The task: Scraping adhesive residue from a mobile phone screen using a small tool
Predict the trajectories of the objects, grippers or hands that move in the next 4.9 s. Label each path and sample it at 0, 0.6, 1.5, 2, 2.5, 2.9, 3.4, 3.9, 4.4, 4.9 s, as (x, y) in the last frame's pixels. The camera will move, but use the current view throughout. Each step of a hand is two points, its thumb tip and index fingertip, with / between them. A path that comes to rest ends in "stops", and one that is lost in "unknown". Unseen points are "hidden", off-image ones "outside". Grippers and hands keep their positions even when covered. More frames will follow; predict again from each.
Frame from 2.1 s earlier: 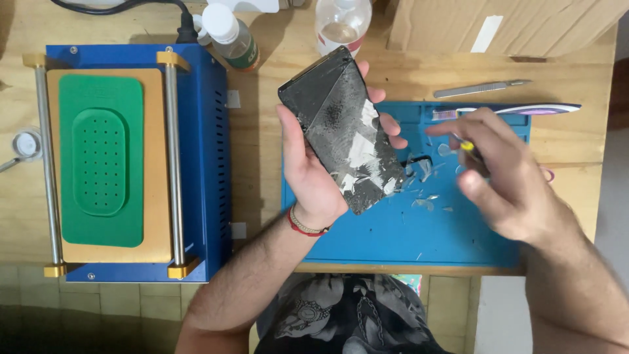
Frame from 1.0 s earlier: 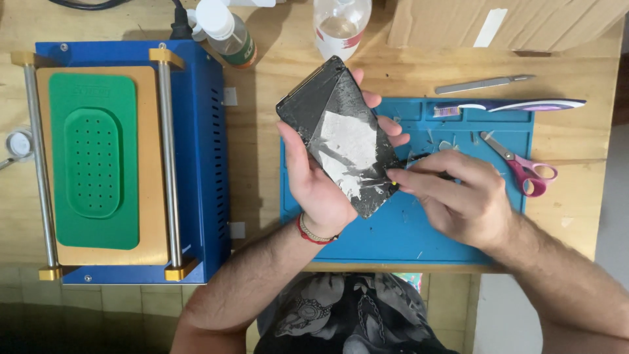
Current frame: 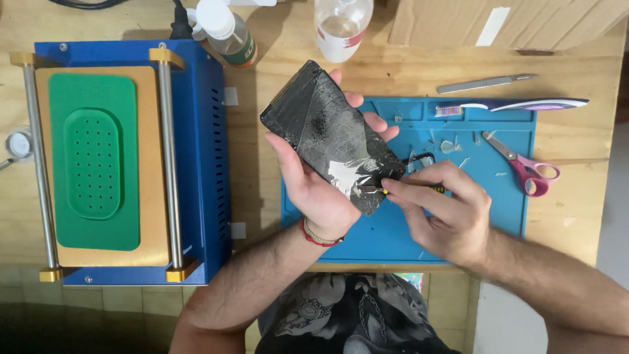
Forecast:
cracked black phone screen: (332, 136) (335, 133) (331, 141) (331, 142) (331, 140) (332, 139) (336, 137) (336, 135) (323, 143) (311, 149)
yellow and black pry tool: (417, 189) (430, 183) (415, 196) (410, 196) (410, 194) (411, 193) (411, 192) (412, 188) (408, 184) (403, 178)
left hand: (270, 137)/(335, 76) (271, 128)/(340, 75) (270, 153)/(331, 87) (271, 156)/(329, 87) (270, 152)/(330, 84) (271, 148)/(332, 81) (275, 139)/(335, 78) (277, 139)/(335, 77) (270, 181)/(306, 87) (273, 203)/(286, 130)
right hand: (394, 185)/(387, 186) (403, 183)/(403, 179) (389, 191)/(386, 189) (383, 193)/(383, 185) (387, 191)/(382, 184) (390, 191)/(382, 182) (388, 189)/(385, 182) (389, 180)/(386, 174) (385, 177)/(384, 170) (382, 172)/(379, 166)

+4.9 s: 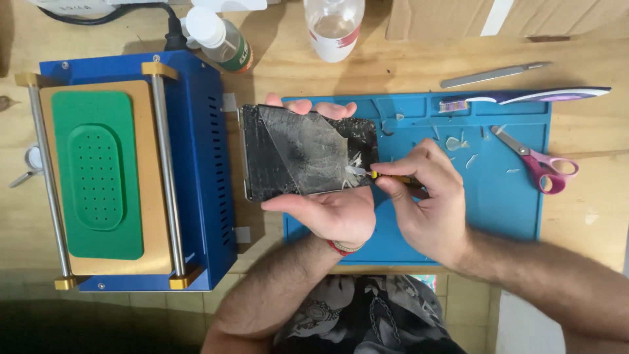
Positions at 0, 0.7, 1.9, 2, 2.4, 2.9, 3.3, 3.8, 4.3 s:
cracked black phone screen: (309, 152) (309, 152) (323, 133) (322, 133) (326, 130) (330, 128) (349, 131) (330, 117) (335, 117)
yellow and black pry tool: (403, 180) (401, 176) (417, 171) (416, 171) (416, 173) (418, 171) (420, 177) (443, 184) (480, 122)
left hand: (271, 209)/(283, 135) (273, 207)/(277, 122) (260, 157)/(329, 79) (260, 152)/(331, 78) (269, 141)/(341, 86) (271, 130)/(348, 77) (290, 114)/(375, 71) (263, 109)/(344, 58) (268, 106)/(346, 51)
right hand: (381, 174)/(378, 169) (381, 171)/(376, 164) (394, 167)/(393, 161) (391, 169)/(392, 161) (395, 169)/(392, 161) (392, 169)/(394, 166) (397, 170)/(396, 175) (421, 202)/(421, 185) (454, 122)/(454, 131)

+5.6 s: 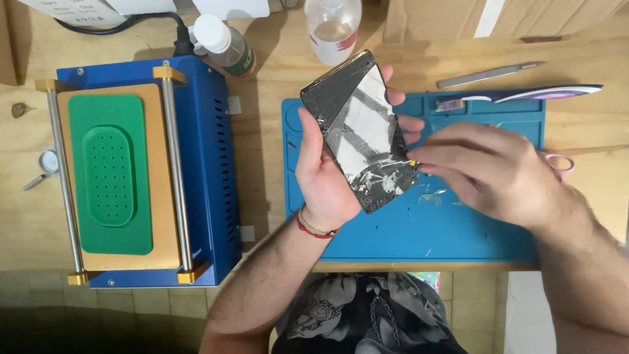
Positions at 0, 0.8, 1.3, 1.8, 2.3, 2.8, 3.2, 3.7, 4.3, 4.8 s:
cracked black phone screen: (360, 132) (378, 140) (374, 135) (359, 130) (361, 132) (368, 134) (374, 138) (359, 133) (371, 132) (376, 138)
yellow and black pry tool: (442, 163) (444, 154) (436, 165) (441, 155) (437, 158) (436, 158) (437, 159) (440, 158) (434, 176) (434, 161)
left hand: (301, 110)/(386, 72) (334, 111)/(410, 85) (330, 99)/(410, 80) (309, 107)/(393, 74) (315, 110)/(386, 80) (325, 105)/(400, 82) (334, 101)/(410, 87) (310, 109)/(393, 75) (327, 101)/(395, 82) (334, 105)/(405, 90)
right hand: (427, 166)/(415, 155) (437, 149)/(409, 164) (424, 165)/(401, 179) (423, 154)/(414, 163) (420, 153)/(405, 167) (413, 163)/(407, 166) (422, 161)/(409, 169) (426, 149)/(410, 163) (421, 172)/(405, 183) (427, 154)/(411, 171)

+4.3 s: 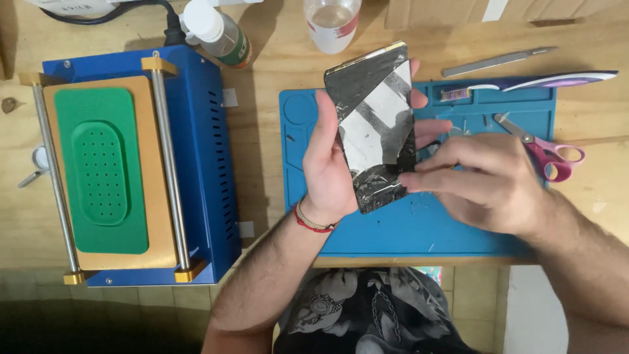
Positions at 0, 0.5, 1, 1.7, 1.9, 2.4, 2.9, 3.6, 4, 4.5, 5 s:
cracked black phone screen: (372, 126) (377, 132) (387, 136) (382, 132) (381, 132) (380, 124) (385, 125) (377, 124) (377, 127) (383, 126) (377, 127)
yellow and black pry tool: (438, 171) (438, 155) (440, 157) (431, 160) (439, 163) (437, 157) (441, 158) (437, 162) (442, 152) (447, 163) (442, 152)
left hand: (325, 93)/(398, 72) (334, 98)/(408, 81) (346, 99)/(408, 93) (342, 91)/(419, 80) (336, 94)/(406, 75) (332, 93)/(397, 69) (336, 91)/(420, 69) (329, 96)/(397, 74) (331, 96)/(400, 74) (340, 87)/(414, 69) (334, 95)/(402, 74)
right hand: (425, 167)/(408, 178) (431, 147)/(414, 165) (426, 154)/(415, 165) (416, 159)/(400, 175) (421, 167)/(409, 173) (434, 149)/(408, 164) (427, 155)/(411, 163) (421, 162)/(410, 170) (426, 148)/(413, 162) (426, 164)/(414, 170) (423, 148)/(415, 159)

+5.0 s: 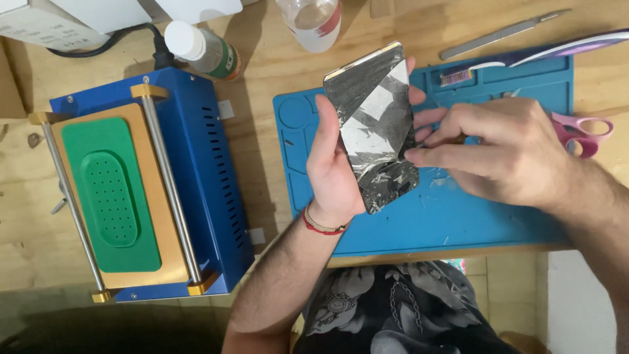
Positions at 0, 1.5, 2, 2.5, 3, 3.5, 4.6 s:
cracked black phone screen: (374, 126) (381, 130) (367, 123) (374, 120) (377, 119) (375, 120) (363, 115)
yellow and black pry tool: (444, 146) (442, 150) (447, 159) (438, 156) (440, 147) (444, 146) (439, 167)
left hand: (324, 98)/(394, 66) (335, 99)/(408, 78) (315, 97)/(385, 69) (325, 125)/(346, 88) (323, 104)/(374, 73) (322, 103)/(371, 71) (306, 96)/(382, 55)
right hand: (424, 143)/(417, 155) (428, 147)/(414, 159) (437, 157)/(416, 172) (424, 155)/(405, 169) (427, 152)/(414, 158) (432, 152)/(417, 158) (425, 167)/(417, 178)

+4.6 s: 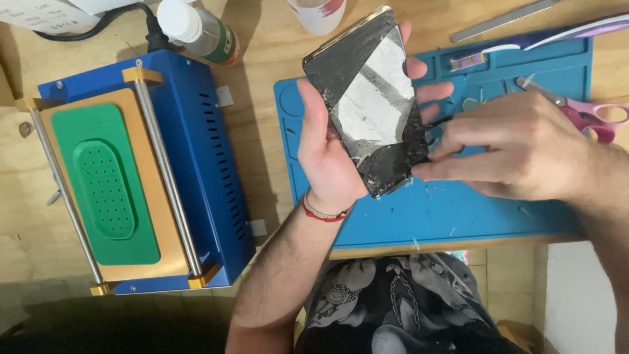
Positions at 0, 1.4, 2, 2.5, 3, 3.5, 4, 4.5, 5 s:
cracked black phone screen: (368, 102) (350, 101) (348, 102) (358, 120) (455, 96) (451, 164) (418, 116) (424, 126) (424, 131)
yellow and black pry tool: (448, 157) (475, 112) (463, 120) (490, 112) (627, 21) (577, 51) (523, 78) (532, 85) (521, 95)
left hand: (307, 82)/(388, 37) (276, 94)/(372, 29) (278, 88)/(372, 34) (272, 147)/(356, 44) (275, 93)/(411, 67) (408, 147)/(450, 161) (377, 95)/(462, 90) (396, 96)/(470, 108) (398, 98)/(465, 107)
right hand: (433, 157)/(425, 169) (471, 107)/(446, 121) (458, 127)/(436, 137) (426, 154)/(421, 145) (530, 62)/(507, 55) (493, 117)/(477, 84) (496, 101)/(508, 62) (520, 90)/(506, 100) (520, 83)/(502, 102)

